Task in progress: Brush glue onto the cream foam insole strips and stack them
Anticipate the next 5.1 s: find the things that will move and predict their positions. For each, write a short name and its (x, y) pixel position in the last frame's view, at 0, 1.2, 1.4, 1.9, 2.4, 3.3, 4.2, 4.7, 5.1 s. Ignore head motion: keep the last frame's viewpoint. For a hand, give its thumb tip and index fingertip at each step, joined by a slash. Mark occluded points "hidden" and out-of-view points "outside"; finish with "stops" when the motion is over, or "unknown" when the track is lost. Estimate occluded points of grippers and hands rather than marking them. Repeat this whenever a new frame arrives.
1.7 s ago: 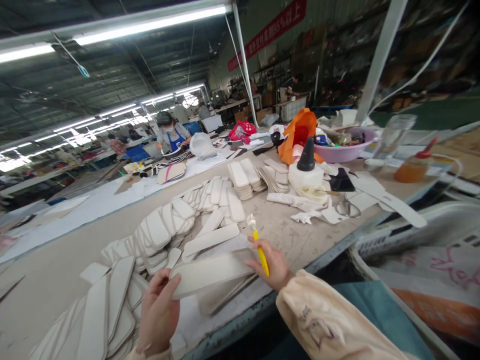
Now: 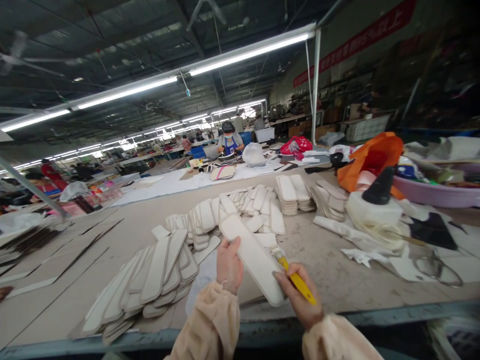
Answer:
yellow glue brush: (295, 278) (293, 278) (292, 279) (290, 280) (287, 284) (291, 275) (256, 278) (303, 267) (255, 284)
cream foam strip on beige backing: (252, 258) (245, 258) (243, 261) (242, 263) (237, 272) (143, 272) (150, 267) stops
left hand: (242, 237)/(239, 234) (227, 235)/(226, 232) (221, 235)/(223, 234) (236, 250)/(234, 246) (236, 262)/(234, 253) (153, 256)/(149, 251) (240, 301)/(232, 265) (240, 299)/(234, 267) (241, 304)/(232, 266)
right hand: (278, 276)/(290, 278) (275, 279)/(288, 278) (276, 278)/(288, 280) (274, 279)/(287, 280) (269, 283)/(282, 284) (283, 273)/(286, 270) (253, 273)/(253, 280) (298, 263)/(300, 266) (253, 277)/(254, 285)

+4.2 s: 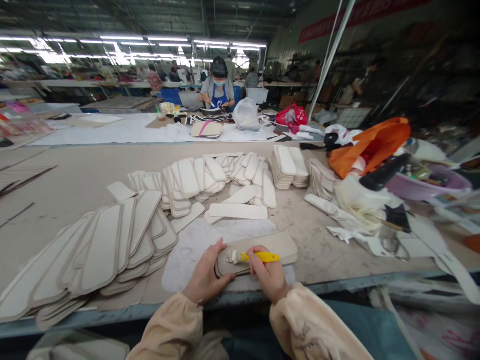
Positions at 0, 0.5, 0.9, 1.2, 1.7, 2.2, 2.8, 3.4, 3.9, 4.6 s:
yellow glue brush: (255, 257) (305, 247) (256, 264) (269, 257) (319, 253) (253, 282) (251, 269) (259, 263) (280, 262) (284, 275)
right hand: (252, 252)/(250, 257) (301, 243)/(300, 245) (255, 258)/(253, 264) (266, 252)/(265, 258) (312, 248)/(309, 247) (254, 282)/(246, 278) (247, 268)/(242, 270) (255, 258)/(252, 260) (276, 257)/(272, 263) (281, 274)/(271, 268)

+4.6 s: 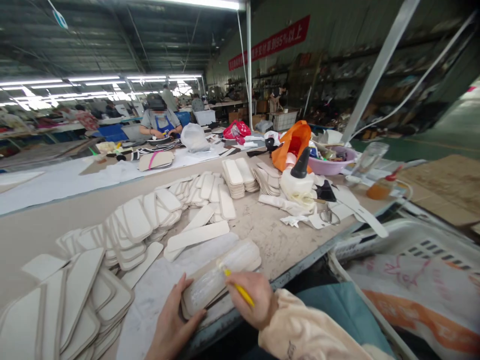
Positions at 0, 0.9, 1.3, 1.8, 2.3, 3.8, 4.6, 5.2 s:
yellow glue brush: (238, 286) (272, 251) (274, 247) (275, 239) (259, 242) (257, 244) (232, 267) (259, 245)
cream foam insole strip: (198, 236) (204, 232) (205, 233) (218, 252) (221, 268) (221, 274) stops
left hand: (198, 306)/(184, 275) (191, 246)/(192, 235) (192, 241)/(193, 240) (194, 257)/(196, 260) (193, 284)/(192, 272) (196, 285)/(194, 286) stops
right hand: (234, 286)/(226, 284) (266, 253)/(262, 247) (268, 248)/(265, 245) (264, 247)/(269, 239) (246, 248)/(257, 244) (252, 250)/(252, 246) (230, 276)/(230, 270) (252, 253)/(253, 247)

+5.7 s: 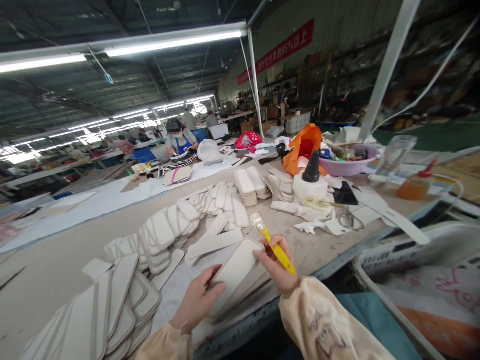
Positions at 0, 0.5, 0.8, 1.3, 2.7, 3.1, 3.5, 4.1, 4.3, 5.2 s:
yellow glue brush: (275, 246) (277, 244) (276, 245) (276, 242) (276, 248) (274, 247) (276, 251) (276, 253) (270, 251) (270, 257)
beige backing piece: (237, 275) (262, 301) (262, 302) (271, 310) (272, 319) (268, 320) (269, 318) (267, 320) (258, 326) (68, 339)
cream foam insole strip: (235, 272) (260, 300) (261, 301) (271, 309) (271, 317) (268, 319) (269, 316) (267, 319) (258, 325) (68, 336)
left hand: (222, 284)/(222, 273) (262, 304)/(261, 301) (264, 305)/(262, 299) (273, 331)/(278, 327) (282, 358)/(286, 347) (277, 357)/(282, 348) (280, 359)/(282, 350) (264, 328)/(273, 330) (257, 334)/(268, 339) (68, 321)/(62, 325)
right hand: (258, 255)/(271, 248) (261, 247)/(275, 245) (262, 248)/(274, 246) (265, 246)/(275, 245) (263, 250)/(273, 248) (259, 255)/(270, 249) (261, 254)/(272, 250) (259, 255)/(270, 251) (260, 254)/(270, 252) (256, 258)/(266, 256)

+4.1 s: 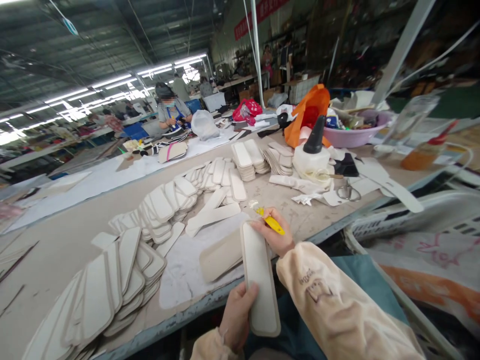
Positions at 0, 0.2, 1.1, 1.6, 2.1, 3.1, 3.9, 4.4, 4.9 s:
yellow glue brush: (270, 221) (265, 220) (264, 225) (244, 239) (223, 253) (219, 267) (224, 261) (230, 254) (245, 237)
beige backing piece: (259, 277) (252, 281) (90, 293) (95, 286) stops
cream foam insole strip: (259, 276) (252, 280) (90, 291) (95, 284) stops
left hand: (257, 283)/(265, 284) (251, 287)/(260, 291) (78, 283)/(75, 286) (213, 282)/(204, 252) (213, 279)/(202, 251) (212, 278)/(199, 251) (216, 282)/(199, 250) (216, 282)/(200, 251) (215, 279)/(203, 253)
right hand: (253, 223)/(264, 220) (255, 222)/(265, 220) (251, 226)/(260, 224) (240, 235)/(239, 239) (219, 249)/(221, 255) (214, 264)/(214, 273) (218, 256)/(221, 264) (221, 252)/(225, 258) (241, 233)/(241, 239)

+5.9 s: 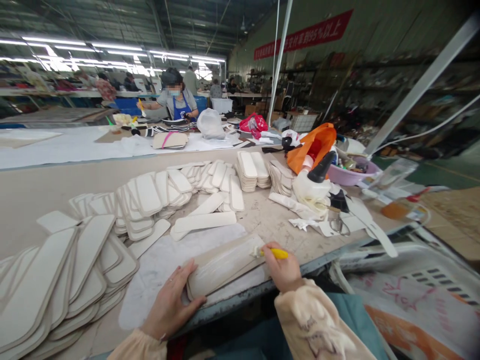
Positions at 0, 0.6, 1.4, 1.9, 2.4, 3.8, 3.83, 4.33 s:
yellow glue brush: (271, 252) (279, 252) (290, 247) (286, 247) (280, 241) (266, 234) stops
cream foam insole strip: (205, 221) (205, 221) (210, 220) (212, 220) (215, 241) (224, 260) stops
left hand: (198, 295)/(194, 266) (190, 278)/(190, 255) (195, 226)/(196, 226) (195, 226)/(195, 228) (185, 246)/(187, 248) (192, 278)/(188, 267) stops
right hand: (263, 248)/(261, 254) (273, 246)/(266, 251) (284, 241)/(278, 243) (281, 243)/(274, 244) (266, 255)/(274, 244) (253, 234)/(260, 233) stops

